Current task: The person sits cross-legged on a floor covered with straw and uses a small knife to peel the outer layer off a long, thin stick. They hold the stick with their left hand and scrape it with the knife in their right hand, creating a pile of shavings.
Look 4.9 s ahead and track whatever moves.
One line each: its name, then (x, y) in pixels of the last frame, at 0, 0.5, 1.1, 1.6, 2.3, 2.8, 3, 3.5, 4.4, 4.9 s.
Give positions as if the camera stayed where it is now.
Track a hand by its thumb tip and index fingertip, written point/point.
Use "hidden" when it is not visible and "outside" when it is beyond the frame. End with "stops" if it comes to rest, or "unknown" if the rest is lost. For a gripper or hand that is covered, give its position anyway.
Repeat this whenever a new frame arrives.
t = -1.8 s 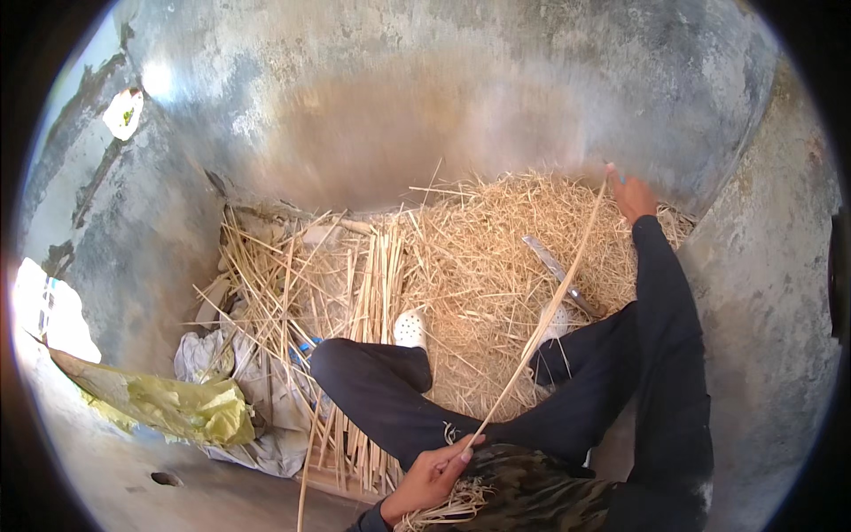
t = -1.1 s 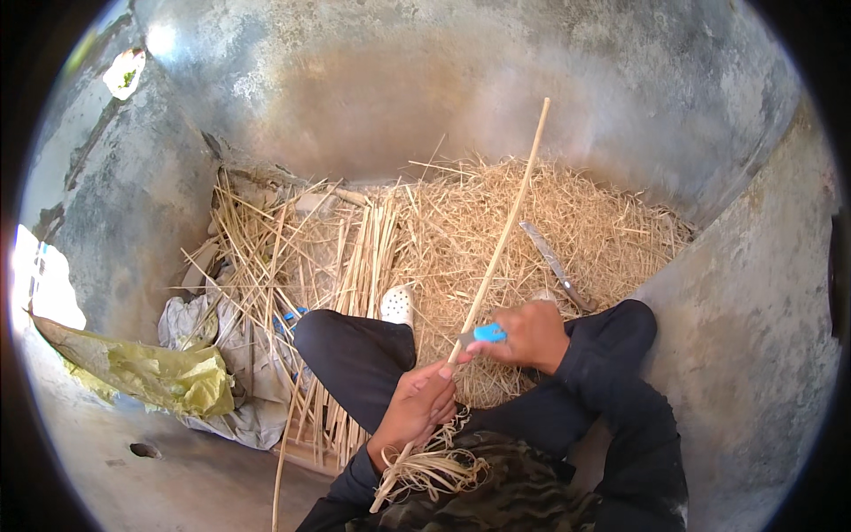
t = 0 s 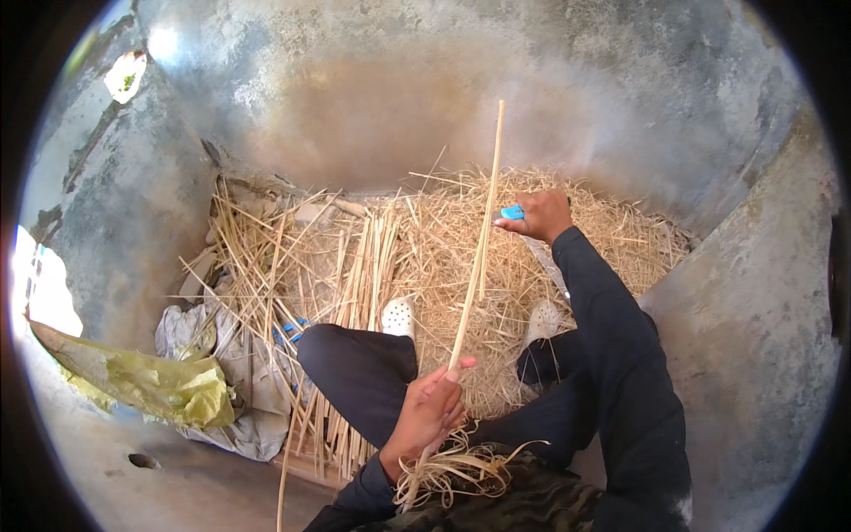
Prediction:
long thin bamboo stick: (469, 298) (472, 313) (522, 341) (500, 302) (494, 306) (463, 299) (492, 314) (479, 323) (486, 328) (534, 350)
blue utility knife: (517, 213) (520, 274) (581, 260) (526, 296) (555, 227) (567, 278) (510, 343) (499, 332) (530, 271) (614, 207)
left hand: (456, 370)/(475, 362) (448, 382)/(468, 377) (470, 414)/(487, 409) (465, 386)/(483, 379) (450, 421)/(467, 410) (437, 381)/(462, 376) (467, 388)/(484, 378) (459, 405)/(455, 380) (459, 414)/(455, 388) (462, 458)/(469, 434)
right hand: (494, 224)/(529, 212) (516, 234)/(524, 281) (588, 207)/(576, 242) (508, 297)/(534, 297) (538, 235)/(563, 228) (549, 269)/(553, 274) (486, 358)/(527, 341) (475, 348)/(512, 333) (507, 286)/(538, 284) (599, 197)/(612, 215)

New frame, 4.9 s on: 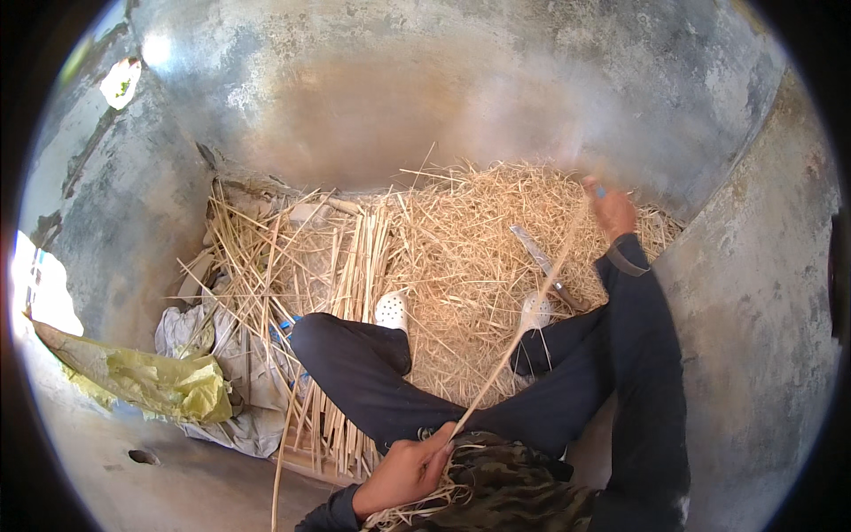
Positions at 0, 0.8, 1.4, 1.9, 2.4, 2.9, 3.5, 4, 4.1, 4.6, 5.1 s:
long thin bamboo stick: (519, 335) (482, 298) (455, 288) (439, 295) (445, 306) (453, 296) (482, 313) (471, 307) (468, 308) (466, 305) (470, 326)
blue utility knife: (602, 196) (513, 332) (493, 292) (483, 244) (480, 301) (476, 333) (520, 278) (502, 260) (498, 256) (498, 295) (508, 271)
left hand: (448, 444)/(455, 421) (452, 365)/(478, 376) (443, 369)/(464, 382) (433, 361)/(454, 373) (437, 357)/(453, 369) (440, 363)/(456, 377) (460, 380)/(474, 395) (465, 360)/(479, 371) (464, 357)/(478, 366) (448, 360)/(466, 374) (459, 365)/(472, 378)
right hand: (586, 185)/(601, 204) (488, 346)/(525, 335) (470, 310)/(514, 287) (461, 257)/(497, 235) (473, 270)/(485, 305) (458, 345)/(486, 334) (509, 289)/(529, 278) (491, 268)/(513, 257) (486, 265)/(508, 252) (498, 278)/(493, 295) (494, 281)/(518, 266)

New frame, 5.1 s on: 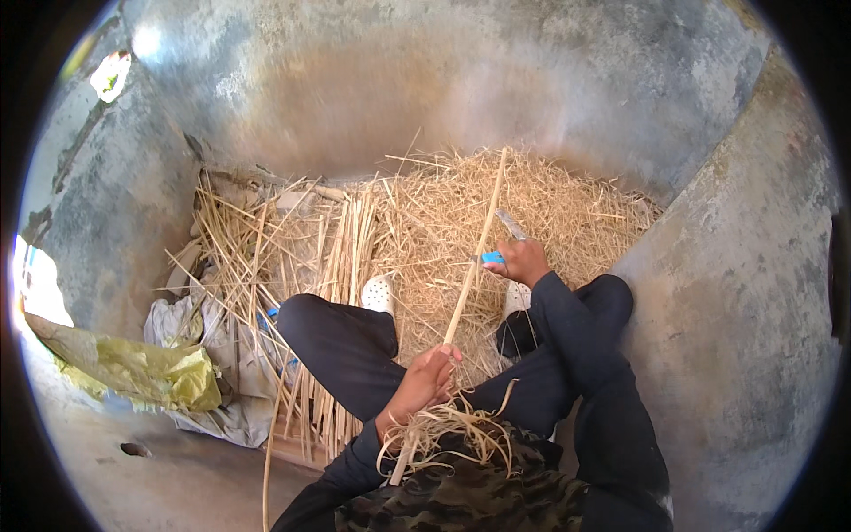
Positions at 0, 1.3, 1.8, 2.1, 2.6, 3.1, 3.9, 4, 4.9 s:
long thin bamboo stick: (459, 309) (523, 302) (482, 294) (472, 290) (445, 289) (447, 285) (456, 308) (458, 311) (468, 320)
blue utility knife: (497, 258) (551, 212) (527, 240) (514, 213) (492, 242) (501, 252) (485, 309) (494, 294) (532, 238)
left hand: (448, 347)/(462, 361) (458, 402)/(471, 418) (445, 381)/(463, 397) (451, 361)/(466, 376) (426, 349)/(443, 365) (419, 355)/(438, 372) (424, 359)/(434, 375) (429, 362)/(435, 379) (434, 383)/(431, 403)
right hand: (483, 268)/(507, 254) (541, 202)/(545, 225) (504, 247)/(533, 247) (495, 223)/(525, 211) (483, 209)/(494, 248) (492, 242)/(505, 270) (453, 340)/(485, 328) (463, 314)/(492, 311) (505, 246)/(533, 253)

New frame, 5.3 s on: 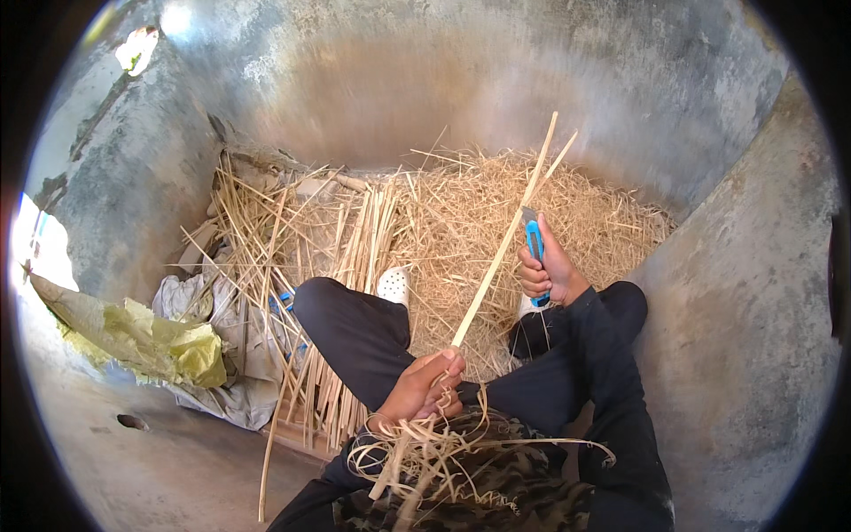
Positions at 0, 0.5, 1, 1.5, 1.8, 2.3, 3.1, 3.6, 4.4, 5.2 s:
long thin bamboo stick: (476, 301) (463, 263) (486, 270) (471, 263) (468, 270) (464, 277) (465, 279) (462, 284) (485, 286) (453, 286)
blue utility knife: (536, 253) (497, 288) (534, 220) (485, 320) (494, 298) (501, 252) (490, 293) (476, 329) (530, 235) (493, 285)
left hand: (451, 346)/(452, 372) (441, 338)/(453, 367) (460, 350)/(461, 378) (448, 336)/(456, 363) (452, 351)/(462, 373) (457, 371)/(460, 380) (446, 366)/(453, 347) (443, 373)/(448, 350) (455, 389)/(459, 365) (437, 369)/(443, 345)
right hand: (543, 223)/(543, 264) (472, 302)/(508, 292) (512, 214)/(536, 225) (468, 319)/(498, 314) (470, 304)/(502, 297) (480, 265)/(507, 267) (461, 315)/(498, 308) (458, 331)/(492, 313) (504, 244)/(531, 252) (467, 306)/(503, 296)

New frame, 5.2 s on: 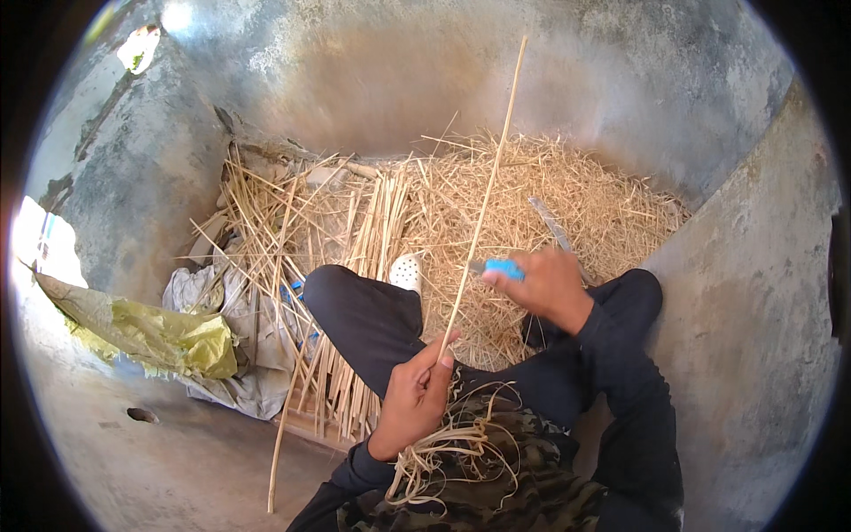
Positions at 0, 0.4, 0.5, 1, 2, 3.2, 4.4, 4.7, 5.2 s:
long thin bamboo stick: (467, 271) (467, 276) (470, 280) (468, 277) (469, 269) (475, 274) (443, 260) (457, 246) (461, 200)
blue utility knife: (507, 270) (490, 302) (490, 311) (503, 269) (511, 286) (519, 189) (461, 333) (466, 322) (486, 213)
left hand: (450, 356)/(456, 332) (452, 365)/(465, 345) (451, 365)/(470, 350) (455, 368)/(470, 353) (451, 348)/(473, 338) (462, 359)/(478, 354) (431, 365)/(429, 344) (438, 364)/(431, 341) (443, 323)/(439, 303)
right hand: (480, 292)/(517, 282) (468, 313)/(505, 304) (468, 312)/(506, 304) (481, 285)/(509, 280) (494, 288)/(526, 294) (493, 193)/(526, 209) (447, 336)/(486, 320) (452, 328)/(494, 309) (469, 219)/(500, 218)

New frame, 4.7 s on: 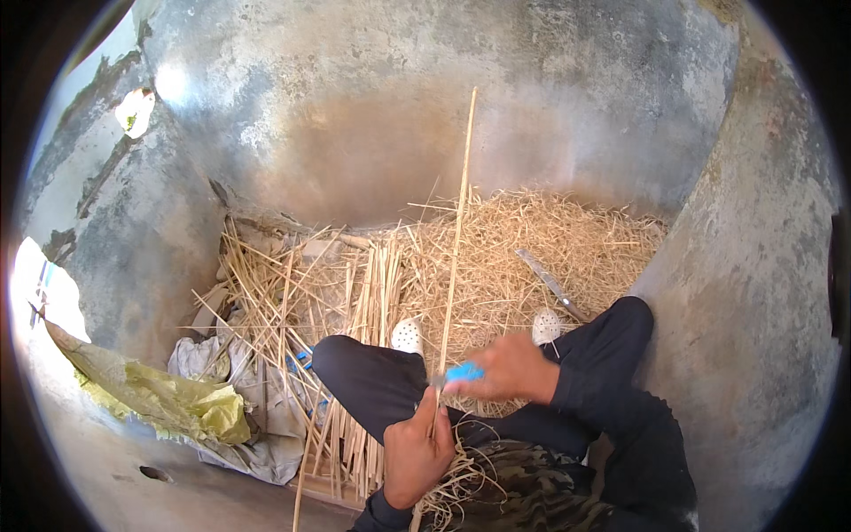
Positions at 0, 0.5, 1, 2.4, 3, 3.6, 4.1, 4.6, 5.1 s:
long thin bamboo stick: (449, 306) (449, 263) (516, 278) (484, 245) (491, 240) (500, 239) (491, 254) (492, 249) (502, 257)
blue utility knife: (467, 372) (474, 272) (572, 220) (498, 279) (506, 258) (506, 271) (543, 231) (495, 289) (518, 243)
left hand: (445, 413)/(436, 393) (445, 376)/(440, 358) (483, 359)/(487, 350) (479, 319)/(470, 310) (481, 317)/(472, 301) (487, 316)/(486, 303) (482, 324)/(482, 319) (483, 307)/(479, 302) (494, 314)/(489, 309)
right hand: (454, 379)/(491, 358) (458, 279)/(487, 274) (554, 204)/(564, 237) (489, 286)/(508, 290) (496, 260)/(514, 268) (501, 261)/(520, 276) (527, 224)/(547, 252) (490, 285)/(509, 295) (506, 247)/(528, 269)

